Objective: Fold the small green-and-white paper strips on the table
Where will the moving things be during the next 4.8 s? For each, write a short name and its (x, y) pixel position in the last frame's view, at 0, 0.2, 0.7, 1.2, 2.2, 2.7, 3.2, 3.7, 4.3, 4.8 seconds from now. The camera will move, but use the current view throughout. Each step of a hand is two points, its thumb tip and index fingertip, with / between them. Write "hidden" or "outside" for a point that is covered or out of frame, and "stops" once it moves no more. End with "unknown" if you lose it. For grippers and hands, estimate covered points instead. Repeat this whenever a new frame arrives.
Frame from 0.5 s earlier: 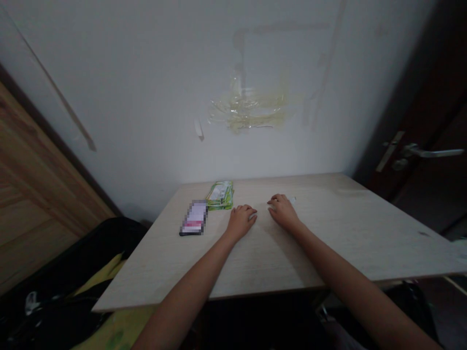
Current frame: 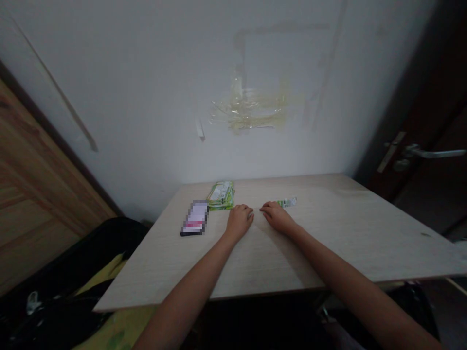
green-and-white printed paper sheet: (222, 193) (222, 193) (223, 195) (228, 198) (231, 200) (252, 205) (253, 206) (254, 207) stops
left hand: (252, 215)/(253, 211) (244, 211)/(239, 202) (242, 210)/(236, 204) (239, 210)/(236, 205) (240, 206)/(239, 207) (259, 218)/(259, 217) (259, 220)/(261, 214) (257, 221)/(259, 214) stops
right hand: (264, 213)/(259, 211) (265, 212)/(259, 211) (266, 213)/(260, 211) (265, 214)/(260, 212) (273, 208)/(271, 206) (269, 210)/(267, 208) (268, 213)/(261, 210) (267, 216)/(261, 212) (265, 223)/(260, 214) (265, 222)/(260, 213)

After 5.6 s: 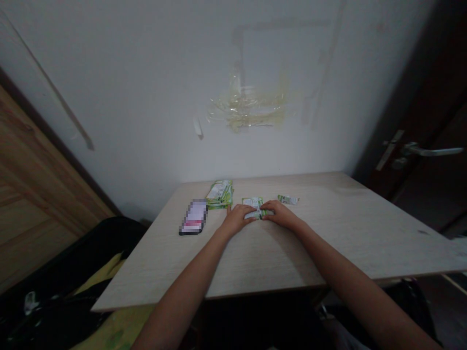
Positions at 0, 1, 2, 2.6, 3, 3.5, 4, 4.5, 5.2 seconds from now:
right hand: (263, 218)/(259, 210) (266, 209)/(263, 211) (264, 211)/(262, 212) (262, 214)/(259, 211) (268, 209)/(263, 208) (264, 212)/(259, 209) stops

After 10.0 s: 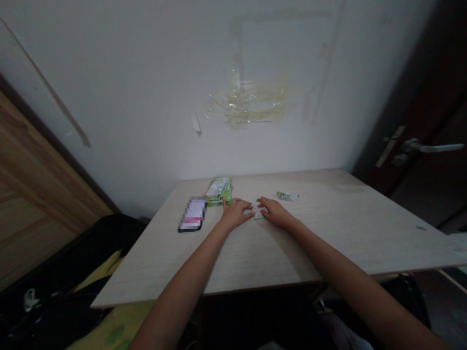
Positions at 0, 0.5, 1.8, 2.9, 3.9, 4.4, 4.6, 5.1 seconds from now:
right hand: (262, 211)/(257, 203) (265, 205)/(263, 206) (269, 208)/(266, 206) (272, 215)/(267, 208) (268, 207)/(262, 201) (269, 207)/(263, 199) (269, 208)/(263, 199) (265, 205)/(262, 204)

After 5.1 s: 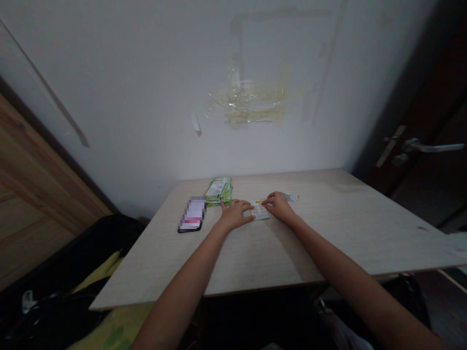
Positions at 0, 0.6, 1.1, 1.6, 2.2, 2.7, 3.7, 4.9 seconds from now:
right hand: (265, 205)/(263, 204) (267, 209)/(263, 204) (269, 217)/(264, 204) (271, 218)/(265, 206) (268, 209)/(267, 209) (266, 204)/(264, 204) (265, 204)/(264, 203) (268, 214)/(264, 204)

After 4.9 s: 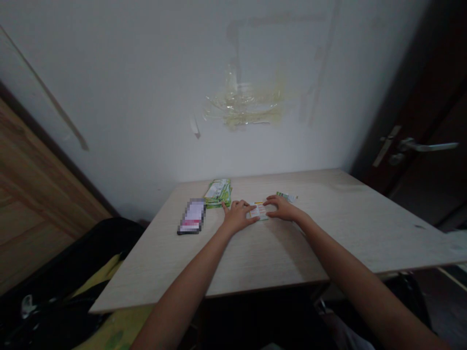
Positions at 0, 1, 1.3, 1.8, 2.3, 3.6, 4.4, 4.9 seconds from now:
right hand: (268, 214)/(264, 205) (268, 211)/(266, 211) (268, 211)/(267, 212) (267, 207)/(265, 207) (265, 203)/(263, 203) (266, 208)/(263, 204) (269, 217)/(263, 205) (270, 220)/(264, 207)

